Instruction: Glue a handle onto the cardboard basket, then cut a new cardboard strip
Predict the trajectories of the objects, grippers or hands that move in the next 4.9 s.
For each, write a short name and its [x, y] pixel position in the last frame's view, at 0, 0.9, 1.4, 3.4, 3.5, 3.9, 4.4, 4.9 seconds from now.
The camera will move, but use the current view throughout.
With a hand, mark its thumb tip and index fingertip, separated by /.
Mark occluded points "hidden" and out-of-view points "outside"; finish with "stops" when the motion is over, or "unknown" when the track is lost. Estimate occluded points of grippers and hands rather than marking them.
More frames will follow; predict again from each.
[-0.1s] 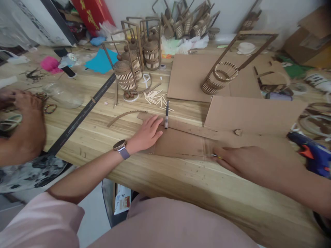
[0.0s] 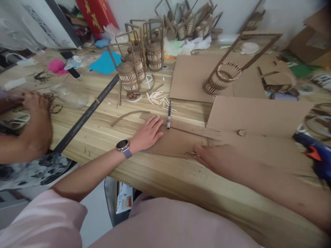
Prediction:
yellow and black utility knife: [195, 154] [213, 153] [220, 153] hidden [231, 158] [173, 150] [150, 148] [199, 152]
large cardboard sheet with folded flap: [234, 140] [230, 141] [230, 140] [228, 141] [228, 140] [229, 140] [226, 140] [226, 140]
right hand: [197, 155]/[199, 157] [172, 151]/[169, 153] [178, 151]/[173, 154] unknown

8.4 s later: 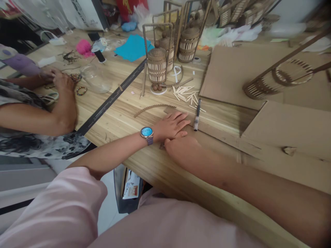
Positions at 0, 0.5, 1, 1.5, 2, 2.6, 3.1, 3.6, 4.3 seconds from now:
yellow and black utility knife: [172, 149] [180, 152] [186, 152] [186, 153] [240, 171] [283, 156] [324, 168] stops
large cardboard sheet with folded flap: [273, 157] [276, 158] [277, 158] [276, 159] [278, 157] [273, 161] [265, 161] [272, 160] [264, 152]
left hand: [187, 133]/[189, 122] [186, 133]/[188, 122] [186, 133]/[188, 122] [186, 133]/[188, 122] [184, 132]/[187, 122] [208, 154]/[205, 138] [216, 172]/[214, 148] [218, 156]/[219, 154] [222, 127]/[214, 126]
right hand: [181, 155]/[173, 147] [191, 155]/[184, 155] [191, 154]/[193, 156] [200, 157]/[194, 157] [263, 179]/[242, 172] [277, 157]/[274, 147] [284, 186]/[275, 169] [315, 196]/[287, 179] outside/[314, 175]

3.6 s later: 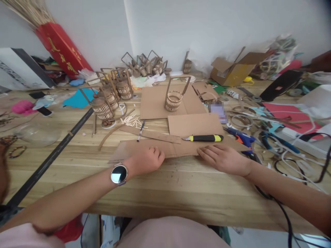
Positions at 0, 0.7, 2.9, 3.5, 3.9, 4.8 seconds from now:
yellow and black utility knife: [204, 138] [204, 138] [204, 138] [190, 145] [205, 156] [259, 174]
large cardboard sheet with folded flap: [184, 145] [177, 142] [169, 156] [168, 157] [167, 156] [167, 154]
left hand: [157, 157]/[160, 156] [150, 137]/[147, 138] [153, 172]/[158, 169] [153, 174]/[159, 169] [154, 174]/[159, 169] [170, 173]/[163, 169]
right hand: [206, 156]/[197, 153] [203, 141]/[203, 144] [209, 146]/[199, 141] [197, 149]/[194, 146] [208, 156]/[204, 166] [264, 183]/[262, 173]

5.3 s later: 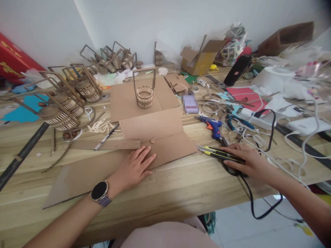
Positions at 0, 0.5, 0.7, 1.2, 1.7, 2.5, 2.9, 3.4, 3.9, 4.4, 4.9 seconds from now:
yellow and black utility knife: [221, 155] [210, 162] [209, 163] [207, 161] [208, 164] [211, 169] [210, 168] [207, 154] [204, 159] [202, 148] [196, 151]
large cardboard sheet with folded flap: [141, 153] [134, 151] [135, 151] [136, 149] [136, 151] [137, 153] [138, 152] [143, 149] [143, 148] [146, 146] [146, 146]
left hand: [151, 171]/[155, 155] [143, 174]/[151, 160] [143, 176]/[152, 160] [142, 172]/[151, 159] [142, 171]/[151, 161] [141, 173]/[152, 163] [144, 169]/[153, 160] [151, 166]/[158, 154] [148, 166]/[156, 156] [156, 161]/[161, 151] [156, 160]/[161, 151]
right hand: [223, 159]/[216, 150] [215, 166]/[205, 154] [215, 168]/[204, 155] [211, 167]/[203, 156] [216, 171]/[207, 158] [219, 176]/[208, 163] [216, 175]/[207, 162] [211, 160]/[208, 151] [210, 166]/[206, 155] [205, 153]/[202, 144] [200, 158]/[197, 148]

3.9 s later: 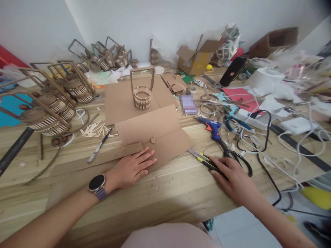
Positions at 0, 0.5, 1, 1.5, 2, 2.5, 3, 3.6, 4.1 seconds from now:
yellow and black utility knife: [206, 162] [203, 150] [198, 154] [194, 153] [193, 155] [184, 162] [186, 152] [185, 157] [181, 167]
large cardboard sheet with folded flap: [143, 153] [146, 150] [146, 150] [146, 150] [145, 150] [145, 150] [148, 145] stops
left hand: [149, 171]/[157, 160] [157, 166]/[162, 154] [157, 165]/[162, 154] [151, 172]/[157, 156] [143, 176]/[149, 162] [142, 177]/[150, 161] [151, 167]/[155, 153] stops
right hand: [212, 169]/[207, 157] [206, 155]/[203, 146] [201, 161]/[198, 150] [196, 158]/[191, 147] [198, 159]/[191, 148] [191, 168]/[182, 157] [189, 157]/[183, 147] [191, 163]/[184, 152] [188, 173]/[181, 161]

